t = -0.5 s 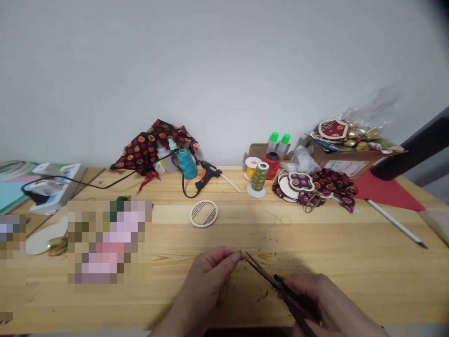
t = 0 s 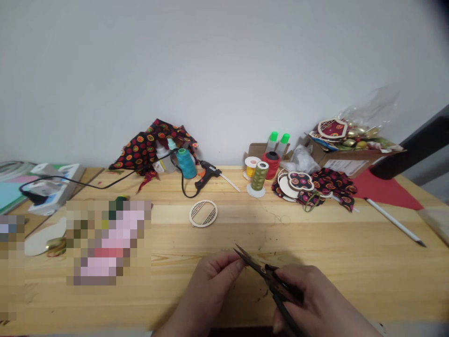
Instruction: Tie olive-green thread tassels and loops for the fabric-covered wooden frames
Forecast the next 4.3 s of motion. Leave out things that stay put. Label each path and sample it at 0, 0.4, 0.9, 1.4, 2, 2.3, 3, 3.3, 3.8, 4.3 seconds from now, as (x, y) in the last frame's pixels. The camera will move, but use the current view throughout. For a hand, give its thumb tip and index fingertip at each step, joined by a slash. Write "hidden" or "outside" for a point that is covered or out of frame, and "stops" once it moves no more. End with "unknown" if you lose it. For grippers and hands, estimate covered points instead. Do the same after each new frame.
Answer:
black scissors: (276, 285) (276, 284) (270, 298) (306, 294) (326, 251) stops
knotted olive-green thread piece: (245, 261) (245, 260) (228, 240) (230, 238) (225, 236) (226, 237) (238, 247) (239, 249) (243, 253) (244, 254)
left hand: (247, 258)/(258, 257) (247, 258)/(256, 260) (231, 239)/(236, 242) (230, 238)/(233, 244) (226, 236)/(228, 241) (228, 237)/(230, 243) (242, 247)/(246, 253) (240, 247)/(245, 257) (243, 251)/(249, 274) (243, 253)/(245, 277)
right hand: (287, 314)/(279, 319) (287, 308)/(275, 320) (269, 321)/(269, 331) (304, 306)/(300, 298) (325, 252)/(329, 253) (323, 246)/(322, 244) (243, 269)/(240, 283) (245, 265)/(243, 274) (247, 254)/(248, 260) (245, 254)/(246, 245)

